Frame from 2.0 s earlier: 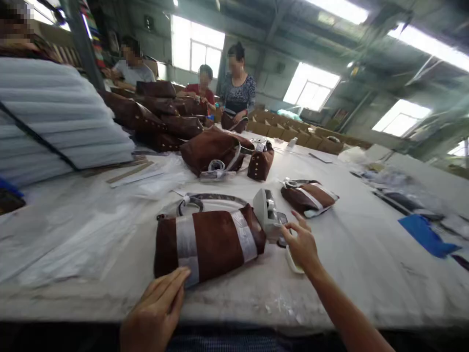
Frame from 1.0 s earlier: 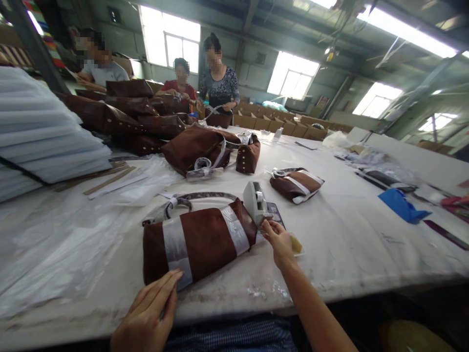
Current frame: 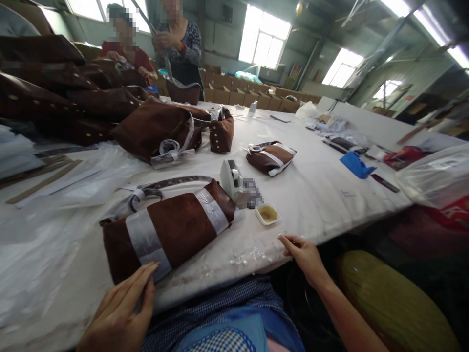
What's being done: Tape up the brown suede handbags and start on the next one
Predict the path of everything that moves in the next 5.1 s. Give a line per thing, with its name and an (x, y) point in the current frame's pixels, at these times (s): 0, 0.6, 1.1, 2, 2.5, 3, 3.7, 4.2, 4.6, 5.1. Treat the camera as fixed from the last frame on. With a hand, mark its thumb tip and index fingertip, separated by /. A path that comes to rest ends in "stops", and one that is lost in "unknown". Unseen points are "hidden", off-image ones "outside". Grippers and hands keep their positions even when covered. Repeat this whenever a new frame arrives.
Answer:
left hand: (149, 287)/(153, 262) (148, 286)/(154, 263) (147, 290)/(155, 266) (144, 288)/(156, 267) (147, 285)/(151, 266) (149, 284)/(152, 266) (148, 282)/(152, 265) (147, 282)/(149, 263) (147, 274)/(112, 256) (139, 281)/(111, 257)
right hand: (279, 237)/(278, 239) (286, 251)/(299, 237) (295, 234)/(293, 225) (236, 177)/(235, 179) (240, 171)/(237, 175) (245, 201)/(244, 204) (248, 197)/(251, 203) (262, 203)/(251, 203) (184, 265)/(183, 267) (157, 268)/(165, 259)

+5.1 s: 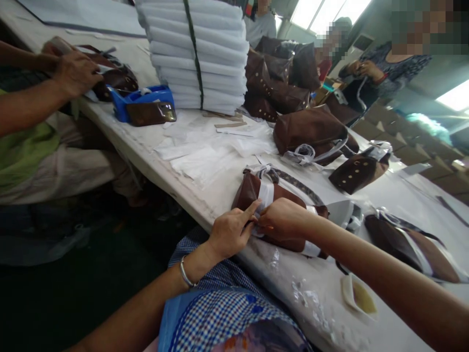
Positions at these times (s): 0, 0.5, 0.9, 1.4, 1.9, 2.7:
brown suede handbag with white bands: (278, 210) (278, 210) (278, 209) (283, 216) (282, 215) (291, 216)
left hand: (252, 225)/(260, 199) (257, 231)/(256, 201) (253, 232)/(256, 204) (254, 234)/(263, 206) (254, 232)/(263, 210) (286, 216)/(294, 194)
right hand: (261, 229)/(267, 228) (261, 225)/(260, 223) (259, 223)/(263, 221) (261, 211)/(268, 202) (272, 181)/(271, 171) (282, 223)/(288, 205)

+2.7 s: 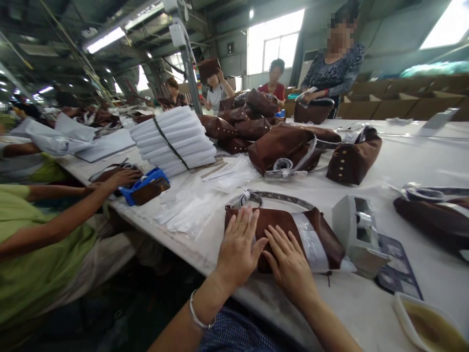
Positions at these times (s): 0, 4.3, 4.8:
brown suede handbag with white bands: (280, 238) outside outside
brown suede handbag with gold studs: (354, 157) (352, 154) (385, 135)
right hand: (269, 250)/(265, 228) (337, 153)/(345, 151) (425, 113)/(433, 118)

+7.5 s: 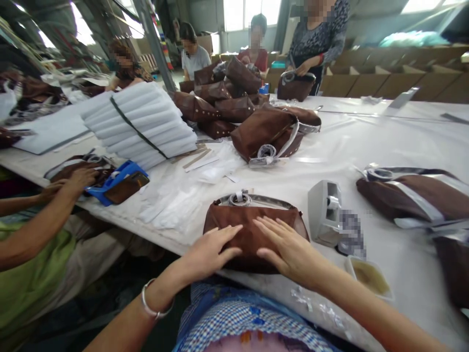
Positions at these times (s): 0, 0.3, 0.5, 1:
left hand: (237, 248)/(244, 225) (231, 225)/(234, 211) (227, 225)/(231, 211) (218, 228)/(221, 224)
right hand: (258, 248)/(253, 221) (229, 228)/(223, 213) (230, 224)/(223, 218) (304, 231)/(296, 225)

